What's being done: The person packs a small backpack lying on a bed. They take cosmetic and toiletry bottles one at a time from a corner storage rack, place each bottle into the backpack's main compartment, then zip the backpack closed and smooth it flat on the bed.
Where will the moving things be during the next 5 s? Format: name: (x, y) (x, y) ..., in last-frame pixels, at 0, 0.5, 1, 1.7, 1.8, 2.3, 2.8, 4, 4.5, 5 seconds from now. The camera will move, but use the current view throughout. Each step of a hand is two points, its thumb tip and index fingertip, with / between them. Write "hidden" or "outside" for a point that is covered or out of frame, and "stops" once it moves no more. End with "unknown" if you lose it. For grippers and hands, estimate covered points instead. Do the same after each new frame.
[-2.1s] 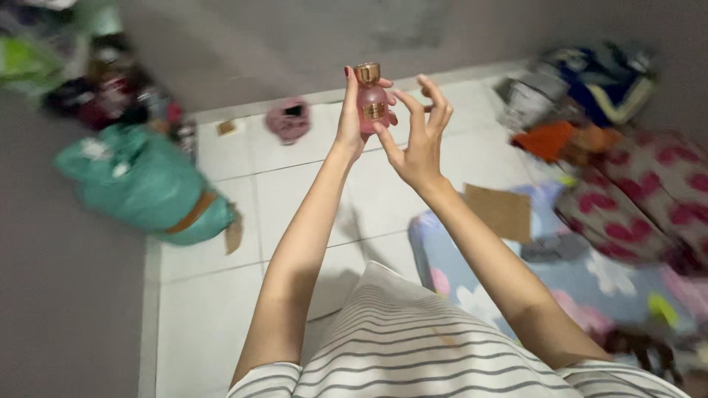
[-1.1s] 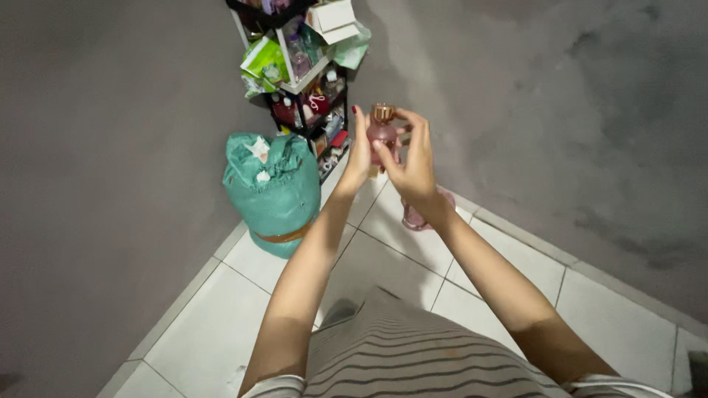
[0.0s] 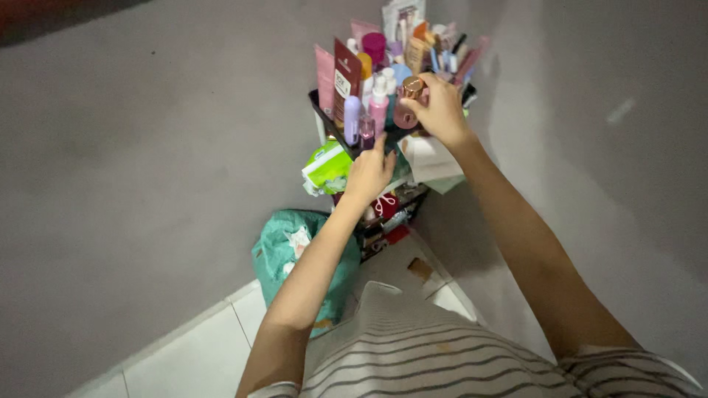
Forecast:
pink perfume bottle with gold cap: (409, 104) (388, 109) (386, 107) (375, 117) (375, 120) (375, 120) hidden hidden hidden hidden
left hand: (393, 155)/(383, 132) (390, 139)/(380, 148) (386, 137)/(378, 152) (376, 138)/(367, 144) (378, 142)/(370, 145) (321, 205)/(306, 184) (178, 360)/(123, 354) outside outside unknown
right hand: (402, 102)/(411, 82) (382, 113)/(388, 91) (378, 111)/(387, 89) (372, 128)/(374, 98) (377, 128)/(378, 98) (340, 212)/(332, 207) (192, 354)/(133, 356) outside outside unknown

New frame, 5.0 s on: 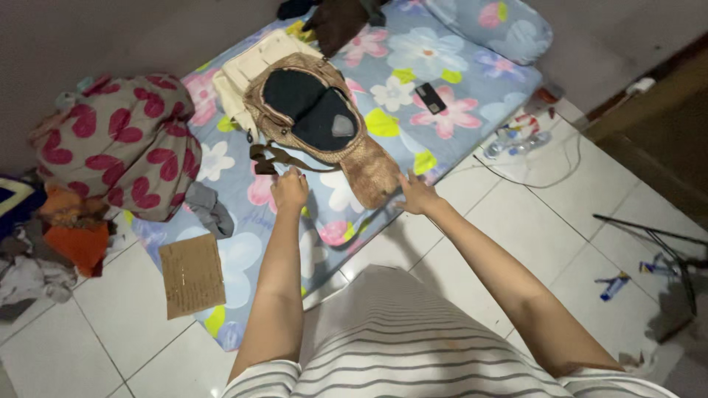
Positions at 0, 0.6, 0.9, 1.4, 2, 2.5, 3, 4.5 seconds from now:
small gray translucent container: (343, 126) (343, 126) (335, 141) (315, 93) (312, 57) (328, 120) (191, 183) outside
brown snakeskin-pattern backpack: (313, 116) (313, 116) (300, 128) (282, 103) (287, 91) (299, 122) stops
cream backpack: (254, 69) (254, 69) (254, 69) (307, 76) (271, 79) (240, 82) stops
left hand: (305, 172)/(297, 168) (308, 126)/(289, 103) (295, 127)/(290, 109) (243, 71)/(241, 66) (229, 48)/(228, 48) (311, 154)/(299, 135) (183, 195)/(187, 188) outside
right hand: (388, 207)/(390, 166) (349, 157)/(336, 137) (342, 162)/(327, 160) (327, 113)/(315, 100) (325, 75)/(313, 62) (331, 134)/(327, 122) (220, 189)/(206, 182) outside

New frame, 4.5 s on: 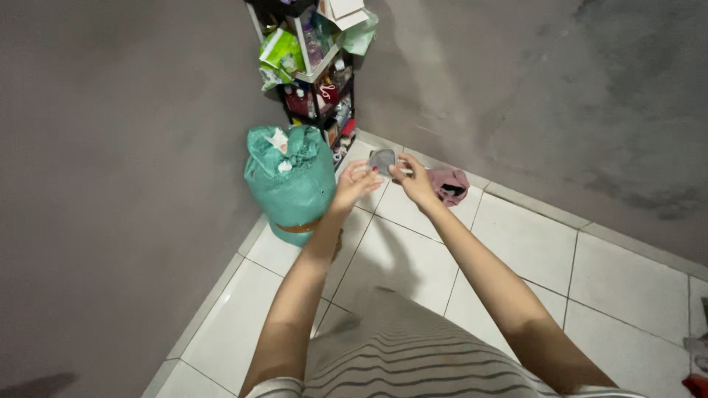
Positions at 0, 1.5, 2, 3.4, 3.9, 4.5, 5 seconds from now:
small gray translucent container: (382, 161) outside (296, 1) hidden hidden hidden hidden
left hand: (378, 166)/(372, 153) (300, 17)/(291, 8) (289, 20)/outside (265, 307)/(238, 345) outside outside outside
right hand: (380, 157)/(387, 143) (305, 4)/outside (302, 14)/(295, 3) (269, 314)/(221, 327) outside outside outside

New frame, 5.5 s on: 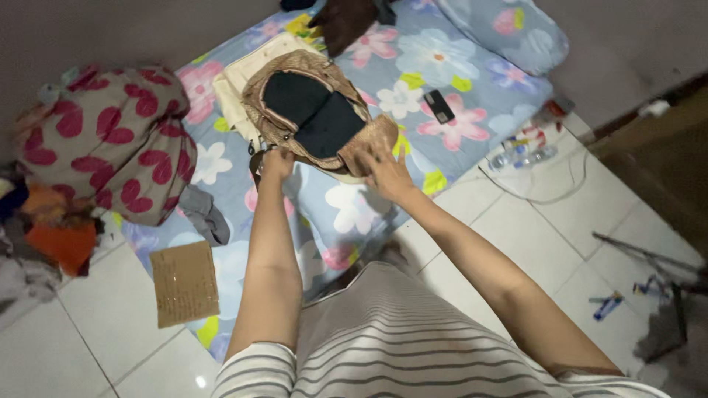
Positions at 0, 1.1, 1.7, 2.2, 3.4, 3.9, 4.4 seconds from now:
brown snakeskin-pattern backpack: (313, 115) (300, 145) (302, 143) (308, 149) (303, 153) stops
left hand: (296, 147)/(292, 144) (311, 199)/(326, 190) (270, 164)/(276, 154) (281, 176)/(284, 160) (327, 202)/(329, 214) (308, 195)/(310, 207) (353, 200)/(357, 185)
right hand: (359, 182)/(355, 145) (358, 159)/(353, 156) (261, 173)/(257, 166) (285, 171)/(277, 164) (321, 209)/(325, 204) (366, 182)/(370, 171) (374, 169)/(373, 166)

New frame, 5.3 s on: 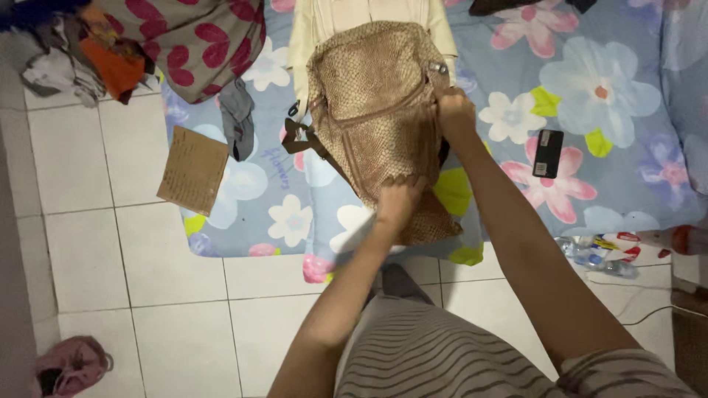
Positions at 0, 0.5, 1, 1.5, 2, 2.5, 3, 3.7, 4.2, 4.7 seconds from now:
left hand: (416, 190)/(423, 177) (391, 260)/(384, 236) (322, 203)/(337, 196) (352, 218)/(348, 207) (301, 48)/(325, 94) (323, 40)/(329, 99) (377, 91)/(337, 38) (375, 96)/(349, 97) (379, 85)/(352, 99) (374, 95)/(351, 107)
right hand: (431, 99)/(431, 94) (447, 251)/(445, 222) (444, 138)/(426, 151) (390, 177)/(385, 157) outside/(492, 58) (442, 7)/(442, 76) (382, 75)/(425, 6) (402, 81)/(409, 50) (397, 72)/(418, 68) (408, 82)/(425, 78)

